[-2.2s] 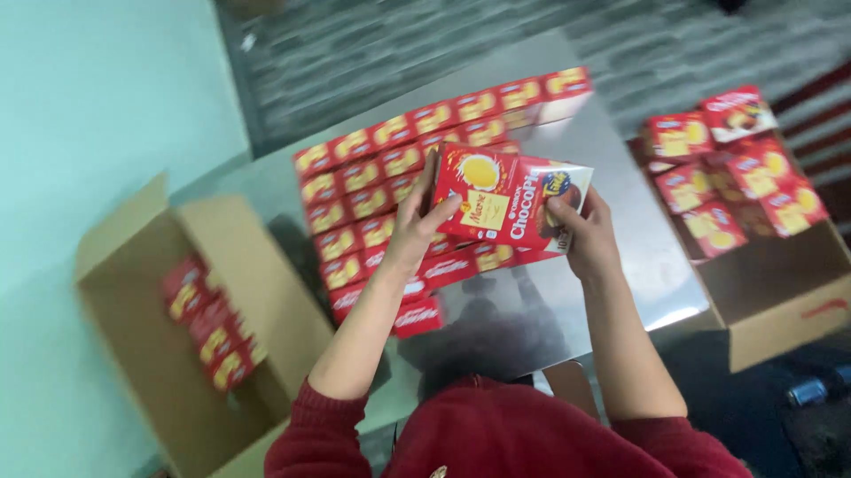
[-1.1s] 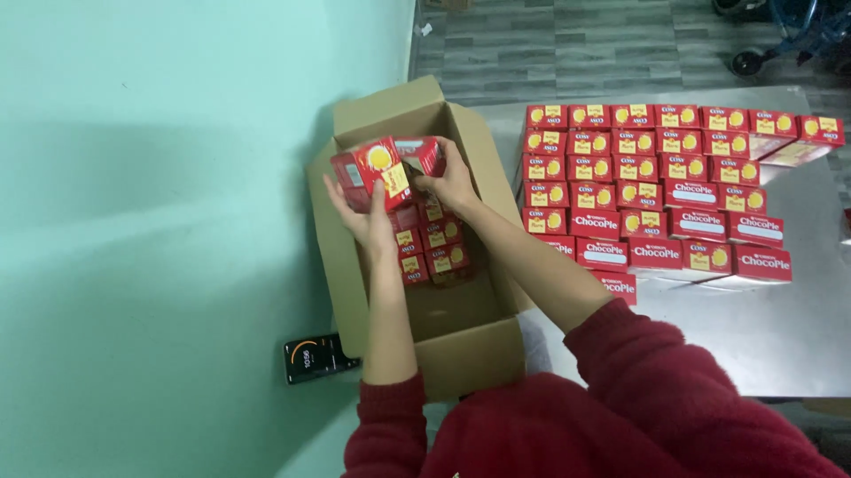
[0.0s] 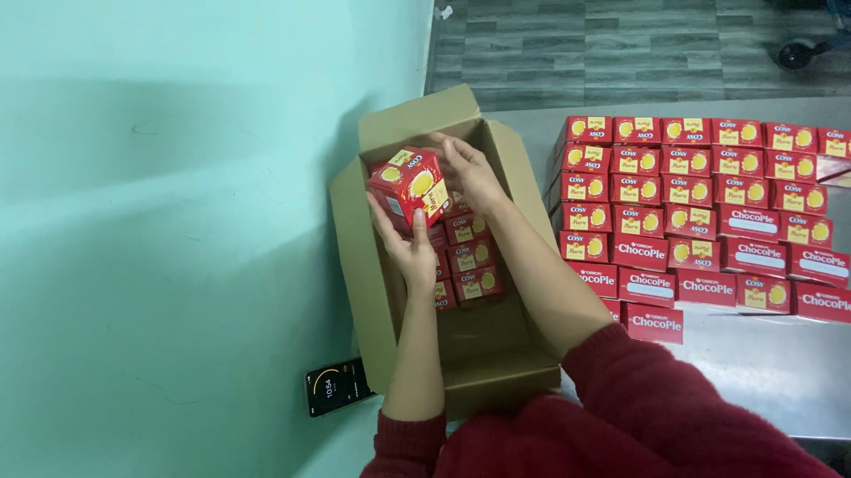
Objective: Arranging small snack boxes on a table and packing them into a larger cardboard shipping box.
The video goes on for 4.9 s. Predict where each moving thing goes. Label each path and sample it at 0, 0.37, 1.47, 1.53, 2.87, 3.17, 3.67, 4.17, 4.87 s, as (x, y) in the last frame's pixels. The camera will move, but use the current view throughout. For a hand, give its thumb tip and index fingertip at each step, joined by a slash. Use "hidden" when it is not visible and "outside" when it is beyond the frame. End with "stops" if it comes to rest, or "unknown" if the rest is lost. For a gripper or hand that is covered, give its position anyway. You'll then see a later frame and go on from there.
red Cosy Marie biscuit box: (410, 190) (441, 179) (446, 152) (442, 159) stops
left hand: (421, 211)/(369, 197) (425, 213)/(403, 188) (462, 230)/(437, 202) (461, 230)/(439, 202) outside outside outside outside outside
right hand: (441, 147)/(434, 137) (433, 198)/(441, 145) (456, 186)/(447, 151) (456, 193)/(449, 157) outside outside outside outside outside

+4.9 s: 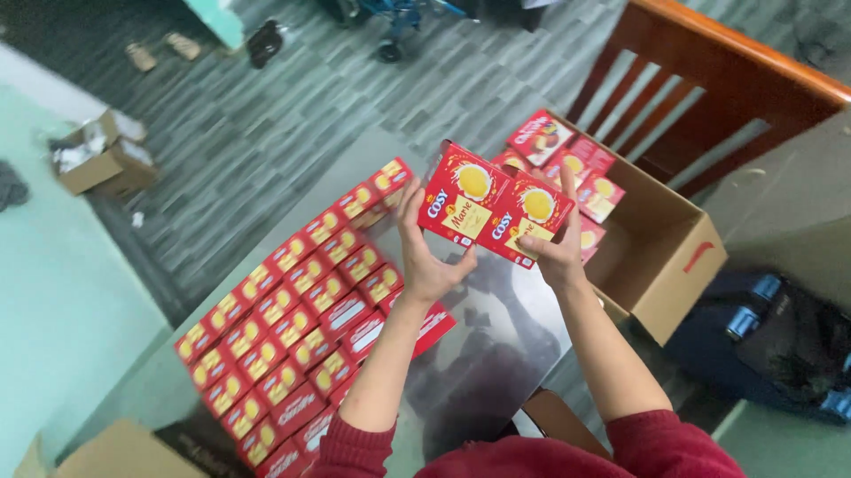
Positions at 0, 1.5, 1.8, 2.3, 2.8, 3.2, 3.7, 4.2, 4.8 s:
red Cosy Marie biscuit box: (460, 195) outside outside outside outside outside outside outside outside
red Cosy Marie biscuit box: (527, 220) outside outside outside outside stops
left hand: (472, 243)/(416, 189) outside outside outside outside outside outside outside outside/(342, 447)
right hand: (520, 239)/(570, 168) outside outside outside outside outside outside outside outside/(339, 451)

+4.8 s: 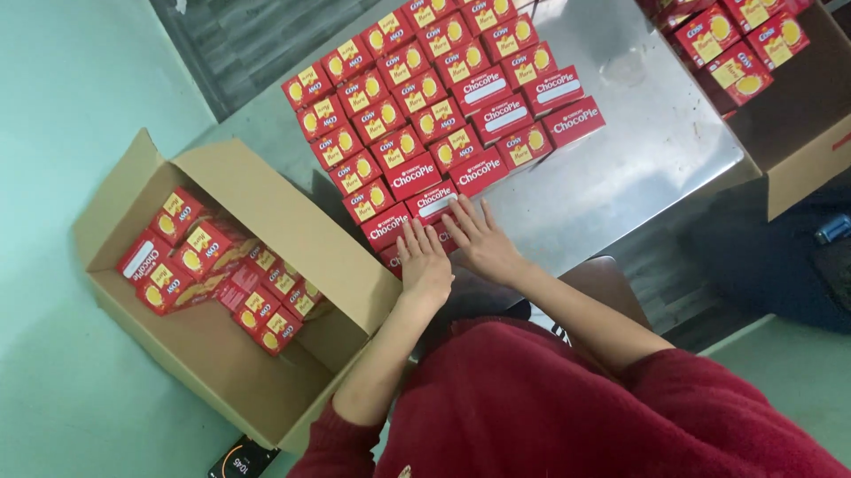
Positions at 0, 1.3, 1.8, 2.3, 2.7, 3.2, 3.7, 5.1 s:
red ChocoPie box: (452, 234) (480, 215) (240, 295) (225, 252) (219, 258) stops
red ChocoPie box: (402, 256) (347, 286) (171, 323) (190, 288) (182, 299) (188, 305) stops
red ChocoPie box with white label: (433, 202) (433, 202) (433, 202) (433, 202) (433, 202) (433, 202) (434, 207) (215, 353)
red ChocoPie box: (479, 171) (479, 171) (479, 171) (479, 171) (479, 171) (479, 171) (480, 176) (288, 293)
left hand: (455, 276)/(433, 227) (352, 324)/(324, 278) (199, 339)/(144, 309) (235, 314)/(185, 281) (249, 314)/(184, 278) (415, 218)/(409, 175) (453, 213)/(451, 188) (248, 366)/(161, 328)
right hand: (455, 261)/(441, 220) (492, 253)/(479, 185) (264, 308)/(208, 285) (255, 270)/(211, 253) (257, 283)/(217, 270) (444, 213)/(433, 153) (478, 227)/(472, 178) (312, 313)/(274, 258)

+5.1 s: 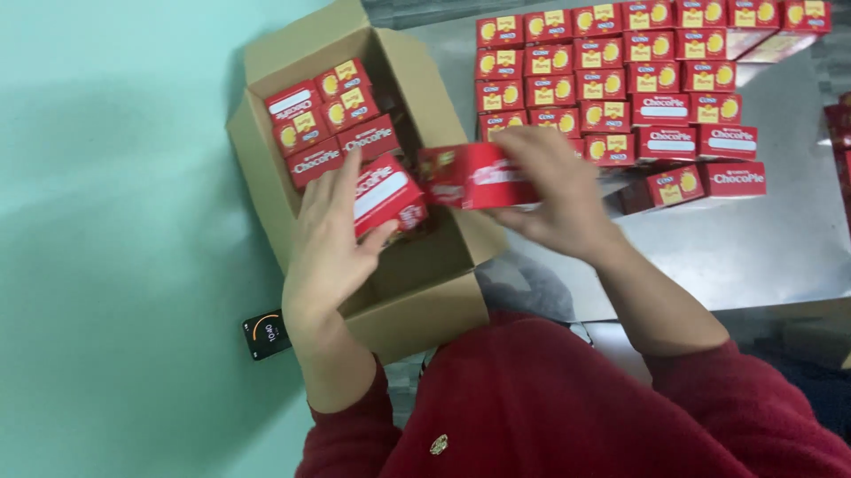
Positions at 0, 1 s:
red ChocoPie box with white label: (384, 198) (333, 190)
red ChocoPie box: (481, 177) (378, 171)
left hand: (404, 225)/(365, 147) (352, 215)/(325, 180)
right hand: (484, 207)/(498, 136) (384, 191)/(382, 170)

